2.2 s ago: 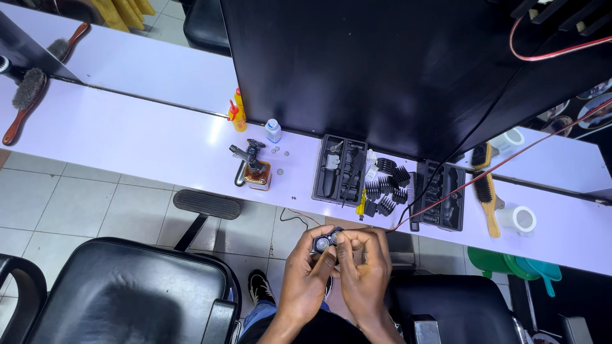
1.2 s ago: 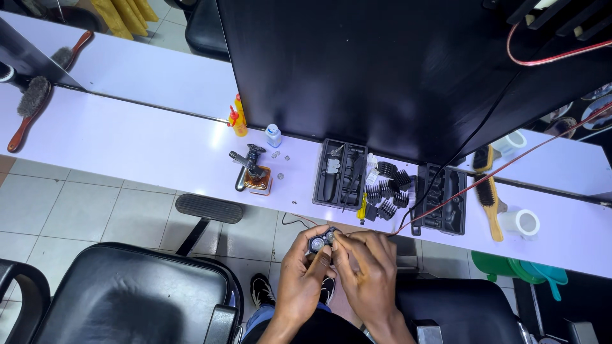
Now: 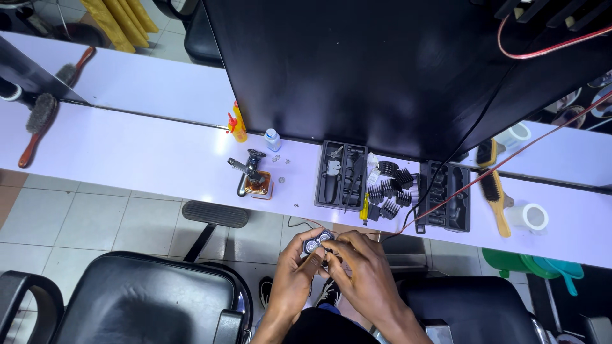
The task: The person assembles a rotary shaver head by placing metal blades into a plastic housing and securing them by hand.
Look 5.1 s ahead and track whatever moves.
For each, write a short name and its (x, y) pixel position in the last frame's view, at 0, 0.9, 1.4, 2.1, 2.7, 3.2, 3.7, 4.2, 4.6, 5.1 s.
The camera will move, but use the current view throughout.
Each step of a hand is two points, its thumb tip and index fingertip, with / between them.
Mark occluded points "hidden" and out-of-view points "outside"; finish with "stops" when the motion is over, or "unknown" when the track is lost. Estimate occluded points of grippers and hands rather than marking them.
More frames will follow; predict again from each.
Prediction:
black triangular shaver head housing: (318, 245) (308, 246) (300, 230) (295, 233) (278, 242) (272, 241) (297, 230) (322, 239) (326, 248) (325, 254)
black plastic three-ring blade retainer: hidden (290, 279) (284, 266) (281, 259) (268, 274) (263, 276) (284, 268) (308, 279) (312, 291) (313, 297)
round metal shaver blade: (281, 180) (281, 180) (281, 180) (281, 180) (286, 183) (300, 188) (322, 195) (352, 220) (351, 239) (347, 245)
left hand: (323, 250)/(326, 232) (287, 241)/(306, 236) (283, 230)/(294, 214) (277, 225)/(294, 213) (259, 238)/(273, 221) (252, 239)/(265, 221) (277, 229)/(289, 210) (301, 236)/(313, 217) (304, 245)/(317, 225) (305, 252)/(318, 229)
right hand: (330, 260)/(326, 242) (317, 237)/(317, 238) (303, 222)/(308, 226) (295, 221)/(301, 224) (289, 190)/(286, 177) (289, 193)/(294, 186) (328, 203)/(321, 190) (359, 227)/(352, 214) (356, 247)/(352, 233) (353, 253)/(347, 239)

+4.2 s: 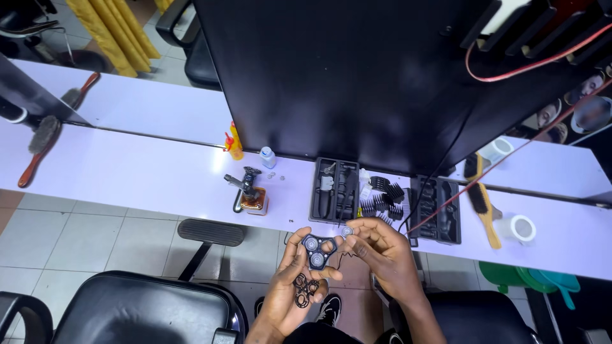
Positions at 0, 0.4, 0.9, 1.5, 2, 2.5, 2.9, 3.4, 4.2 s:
black triangular shaver head housing: (318, 250) (322, 259) (321, 264) (329, 268) (333, 277) (332, 279) (331, 276) (331, 274) (331, 280)
black plastic three-ring blade retainer: (304, 290) (308, 301) (309, 306) (317, 313) stops
round metal shaver blade: (346, 230) (345, 248) (341, 254) (349, 250) (350, 253) (349, 254) (351, 255) (355, 261) (346, 273)
left hand: (298, 247)/(310, 229) (300, 255)/(314, 237) (302, 261)/(314, 240) (311, 267)/(322, 244) (302, 262)/(324, 260) (303, 263)/(330, 258) (303, 260)/(333, 257) (302, 260)/(333, 253) (303, 260)/(339, 258)
right hand: (354, 239)/(347, 226) (351, 258)/(347, 244) (347, 264)/(343, 250) (353, 261)/(351, 247) (354, 264)/(349, 248) (354, 264)/(350, 250) (356, 265)/(353, 252) (360, 272)/(358, 257) (353, 285)/(351, 265)

